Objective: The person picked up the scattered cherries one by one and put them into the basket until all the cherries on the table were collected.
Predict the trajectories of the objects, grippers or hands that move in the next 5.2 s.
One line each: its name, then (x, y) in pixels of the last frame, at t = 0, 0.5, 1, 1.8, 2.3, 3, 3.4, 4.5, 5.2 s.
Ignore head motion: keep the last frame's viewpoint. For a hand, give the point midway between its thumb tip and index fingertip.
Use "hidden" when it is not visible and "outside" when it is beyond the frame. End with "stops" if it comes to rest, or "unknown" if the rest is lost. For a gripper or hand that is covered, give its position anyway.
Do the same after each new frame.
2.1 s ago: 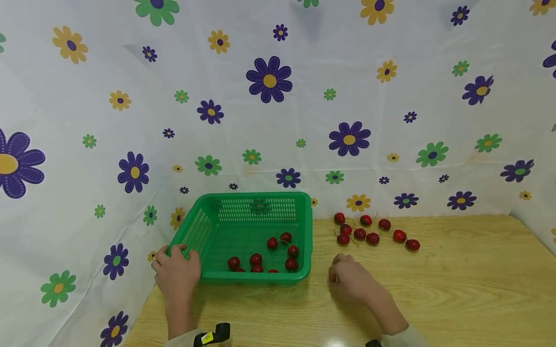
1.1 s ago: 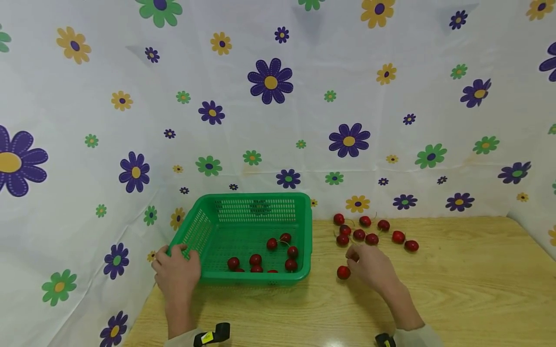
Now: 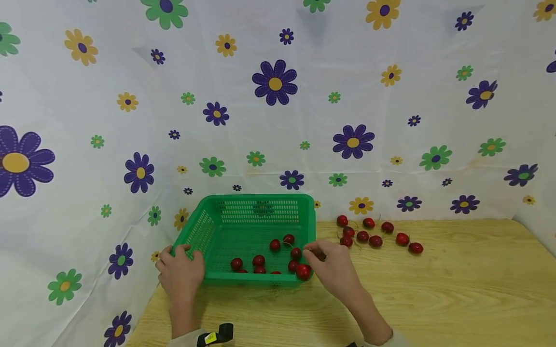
red cherry: (303, 272) (270, 265) hidden hidden hidden hidden hidden hidden hidden
left hand: (188, 245) (188, 244) (187, 245) (209, 236) (245, 242) (248, 247) stops
right hand: (293, 247) (269, 245) (268, 251) (315, 241) (375, 238) (400, 240) (398, 238) (393, 241) (396, 243)

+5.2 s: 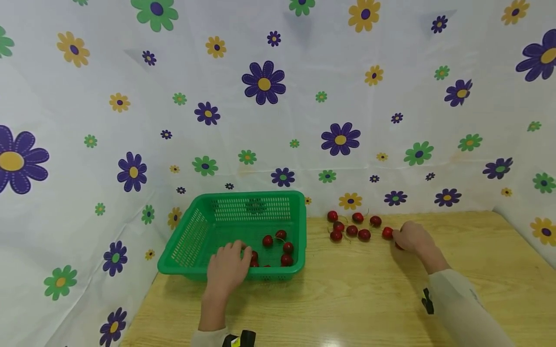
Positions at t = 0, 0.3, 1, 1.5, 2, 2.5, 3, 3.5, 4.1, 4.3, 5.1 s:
red cherry: (399, 244) hidden hidden hidden hidden hidden (274, 262) stops
right hand: (383, 236) (386, 229) (360, 210) (317, 209) (272, 228) (266, 242) (267, 243) (267, 242) (269, 237) (274, 234) (340, 218)

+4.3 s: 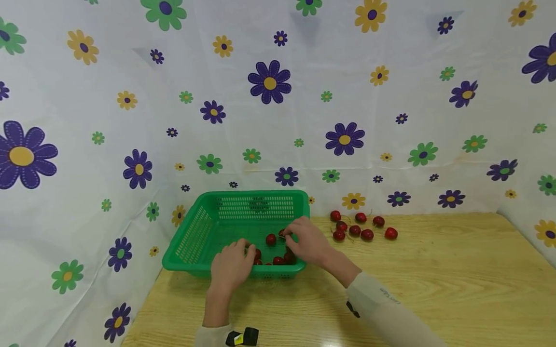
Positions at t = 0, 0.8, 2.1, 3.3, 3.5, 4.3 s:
right hand: (277, 232) (343, 217) (362, 228) (369, 227) (368, 227) (333, 226)

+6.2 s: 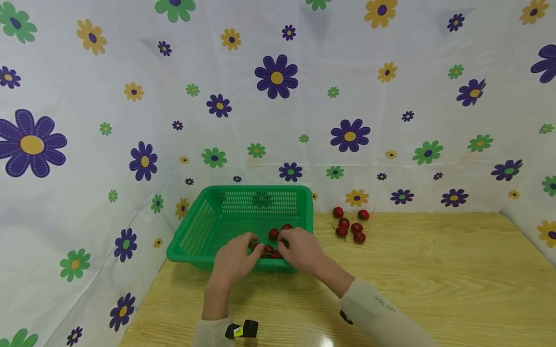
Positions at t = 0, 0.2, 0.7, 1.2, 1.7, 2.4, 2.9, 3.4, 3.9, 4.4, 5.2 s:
left hand: (255, 239) (254, 238) (251, 238) (244, 239) (244, 240) (248, 251) stops
right hand: (270, 239) (271, 239) (304, 228) (338, 225) (354, 227) (360, 227) (361, 227) (361, 229) (359, 229) (361, 226) (361, 212)

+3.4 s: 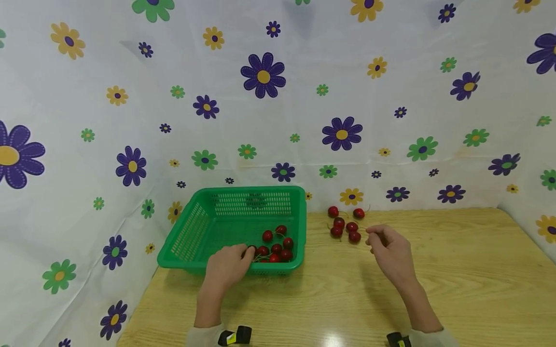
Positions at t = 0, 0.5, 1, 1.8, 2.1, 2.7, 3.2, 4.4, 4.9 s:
right hand: (354, 229) (353, 230) (355, 226) (355, 211) (348, 209) (350, 210) (348, 207) stops

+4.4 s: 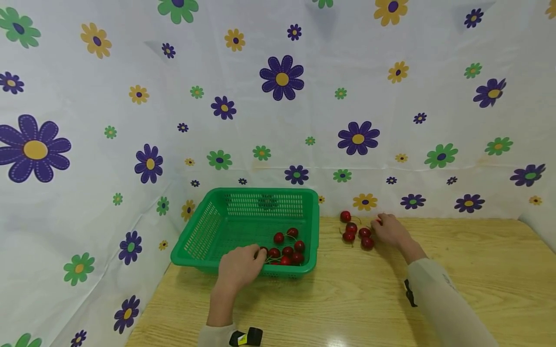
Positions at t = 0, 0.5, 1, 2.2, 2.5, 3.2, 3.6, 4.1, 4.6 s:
red cherry: (374, 224) (368, 222) (361, 219) (295, 229) hidden hidden hidden hidden hidden
right hand: (360, 216) (358, 214) (352, 208) (282, 218) (276, 232) (274, 244) stops

